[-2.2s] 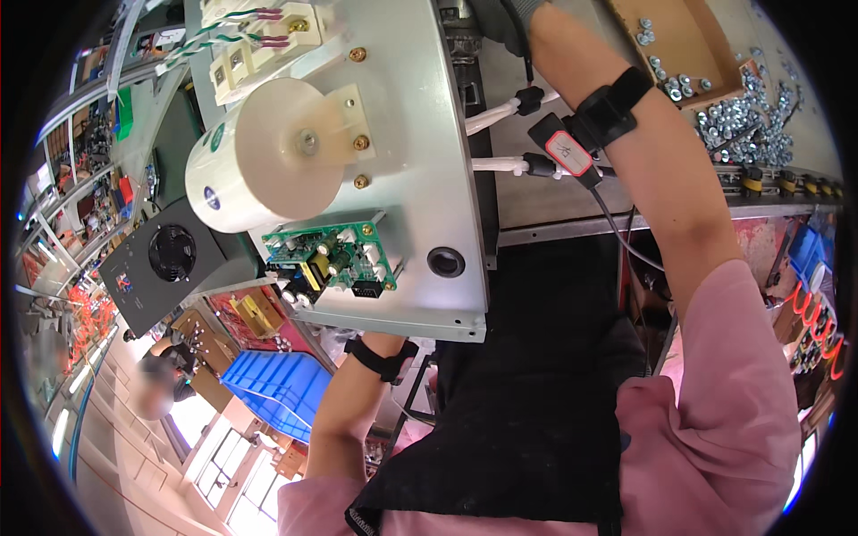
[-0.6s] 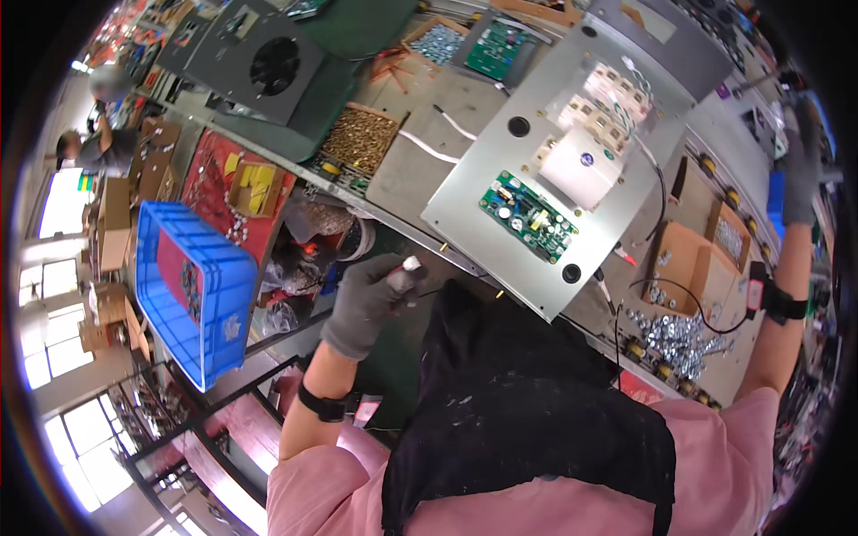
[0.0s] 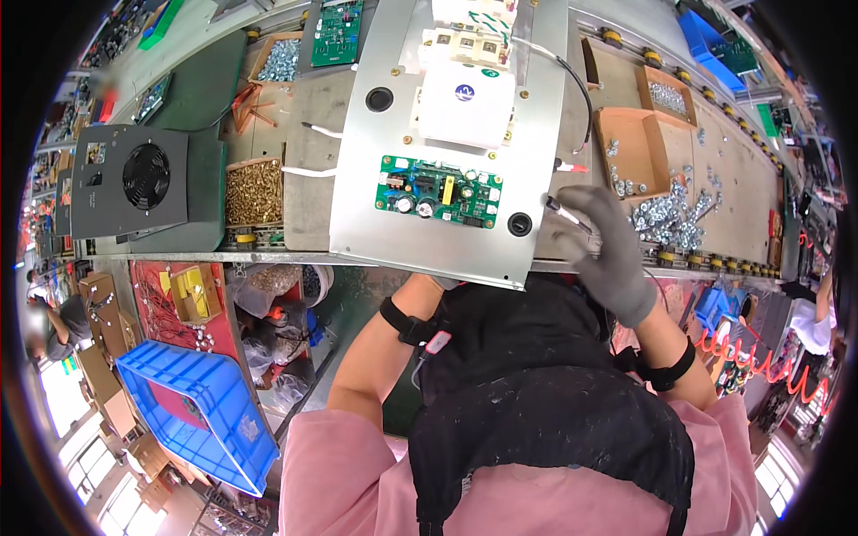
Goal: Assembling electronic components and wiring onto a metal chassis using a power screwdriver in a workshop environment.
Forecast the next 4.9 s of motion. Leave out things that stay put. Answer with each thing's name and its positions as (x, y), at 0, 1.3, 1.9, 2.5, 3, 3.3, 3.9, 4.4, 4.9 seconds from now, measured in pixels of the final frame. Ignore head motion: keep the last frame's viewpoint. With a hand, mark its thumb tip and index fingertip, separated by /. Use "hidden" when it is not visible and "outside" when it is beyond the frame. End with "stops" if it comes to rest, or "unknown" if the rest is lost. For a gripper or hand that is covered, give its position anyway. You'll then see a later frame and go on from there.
metal chassis with electronic components: (453, 127) (453, 127) (453, 127) (465, 80) (399, 90) (383, 105) (505, 100) (544, 113) (531, 106)
left hand: (492, 219)/(492, 200) (497, 228)/(501, 208) (495, 225)/(499, 205) (470, 283)/(465, 260) (250, 237)/(273, 222) (224, 103)/(206, 121) (347, 28)/(347, 42) (374, 35)/(377, 52) (299, 139)/(294, 148)
right hand: (566, 238)/(569, 197) (535, 259)/(539, 202) (538, 255)/(537, 203) (578, 21)/(576, 7) (592, 54)/(586, 37) (648, 103)/(635, 83) (692, 115)/(692, 114) (704, 124)/(704, 120) (737, 171)/(734, 164)

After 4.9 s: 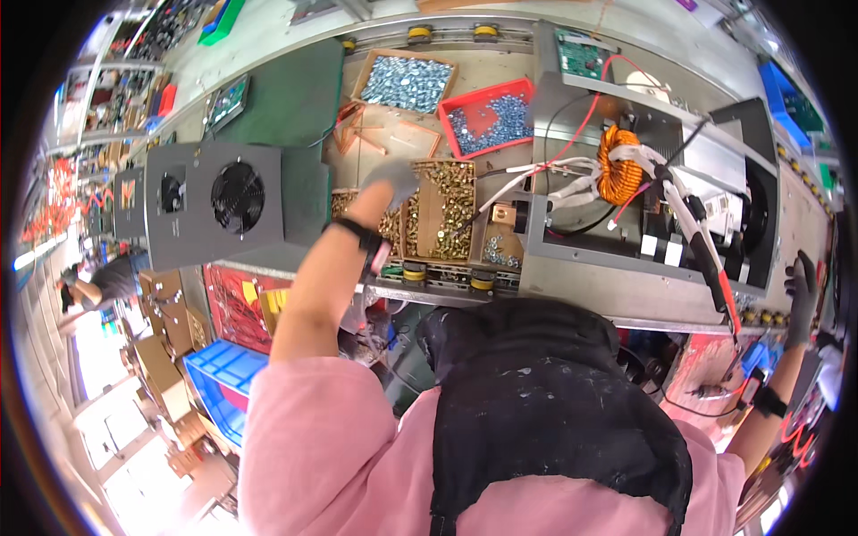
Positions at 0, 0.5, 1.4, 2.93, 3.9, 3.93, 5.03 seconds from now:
red pneumatic screwdriver: (719, 396) (723, 394) (802, 403) (804, 390) (837, 294) (836, 287) (810, 231)
brass screw: hidden hidden (630, 288) hidden (761, 240) (760, 238) hidden
left hand: (419, 175)/(410, 181) (380, 233)/(378, 228) (632, 269)/(629, 273) (553, 185)/(544, 201) (623, 178)/(630, 185) (624, 178)/(633, 182) (637, 168)/(636, 182)
right hand: (798, 263)/(797, 252) (693, 377)/(692, 374) (785, 398)/(783, 384) (812, 406)/(825, 375) (820, 287)/(830, 252) (816, 276)/(829, 242) (733, 185)/(748, 181)

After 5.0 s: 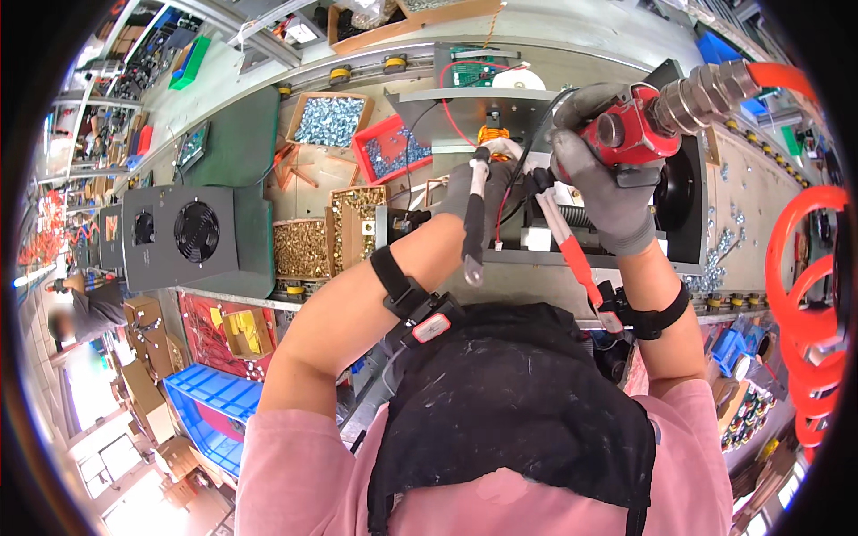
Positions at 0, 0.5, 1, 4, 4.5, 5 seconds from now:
red pneumatic screwdriver: (623, 134) (610, 132) (750, 387) hidden hidden outside
small circuit board: hidden hidden hidden hidden (271, 431) (230, 414)
left hand: (502, 161)/(506, 175) (473, 183)/(481, 184) (435, 292)/(451, 285) (315, 452)/(324, 448) (264, 437)/(268, 427) (231, 415)/(223, 409)
right hand: (561, 141)/(582, 130) (558, 141)/(563, 125) (757, 437)/(798, 359) unknown

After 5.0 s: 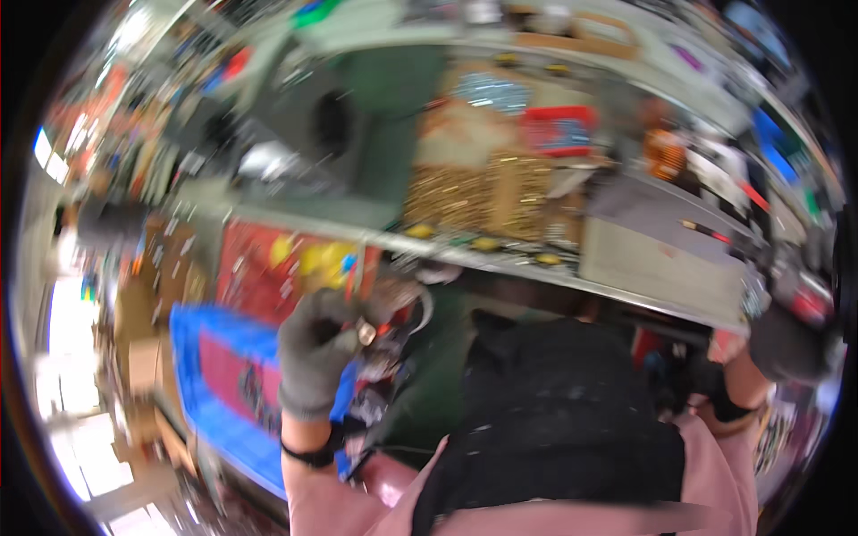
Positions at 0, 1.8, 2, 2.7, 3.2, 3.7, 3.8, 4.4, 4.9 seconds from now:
red pneumatic screwdriver: (798, 288) (794, 158) (786, 157) (794, 137) (796, 122) (797, 125) (795, 126) (801, 136) (809, 173)
left hand: (366, 333)/(351, 320) (793, 184)/(792, 164) (788, 179)/(784, 158) (790, 162)/(783, 139) (796, 160)/(789, 138) (794, 162)/(785, 141) (793, 164)/(784, 144) (799, 166)/(788, 147) (800, 198)/(793, 173)

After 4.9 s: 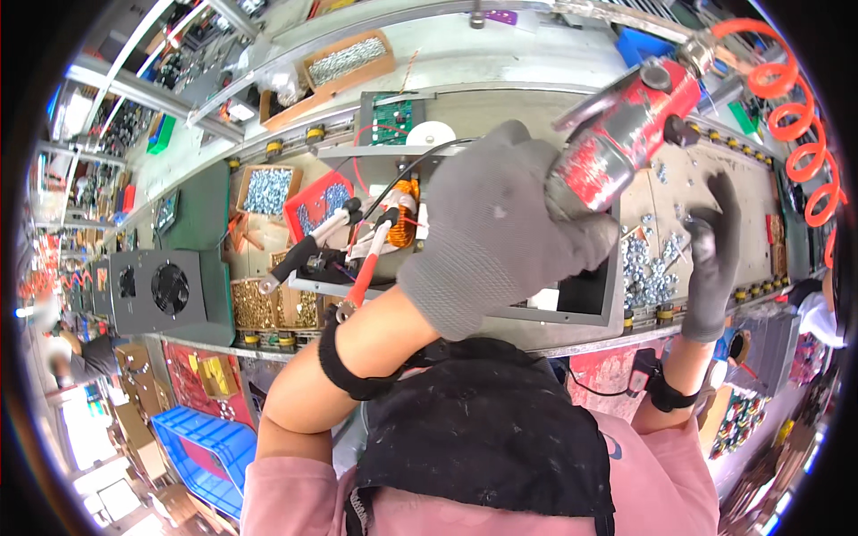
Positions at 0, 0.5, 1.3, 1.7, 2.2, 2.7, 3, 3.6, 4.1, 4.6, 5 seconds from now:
red pneumatic screwdriver: (617, 141) (667, 234) (631, 204) (614, 208) (587, 209) (588, 203) (575, 202) (575, 200) (582, 205) (581, 200) (580, 195)
left hand: (581, 219)/(551, 172) (540, 248)/(535, 175) (512, 240)/(514, 225) (512, 251)/(518, 224) (521, 233)/(520, 229) (520, 230)/(520, 225) (509, 236)/(510, 229) (493, 273)/(474, 273) (501, 295)/(499, 289) (486, 272)/(477, 266) (486, 275)/(479, 269)
right hand: (705, 218)/(721, 174) (725, 207)/(699, 164) (637, 188)/(644, 154) (597, 202)/(614, 153) (548, 208)/(565, 163) (548, 195)/(564, 161) (533, 203)/(545, 170) (536, 198)/(545, 169) (542, 202)/(554, 171) (540, 199)/(551, 164) (544, 193)/(554, 158)

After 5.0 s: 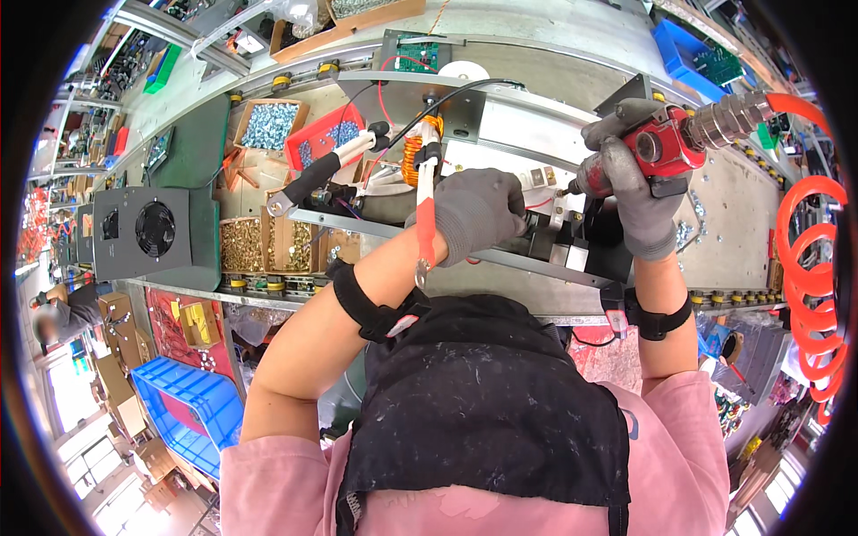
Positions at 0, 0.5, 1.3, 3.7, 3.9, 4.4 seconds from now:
red pneumatic screwdriver: (641, 153) (637, 153) (635, 149) hidden hidden (738, 361)
left hand: (515, 226)/(506, 219) (515, 224)/(505, 216) (500, 200)/(501, 184) (290, 232)/(294, 227) (282, 232)/(289, 224) (289, 220)/(292, 222)

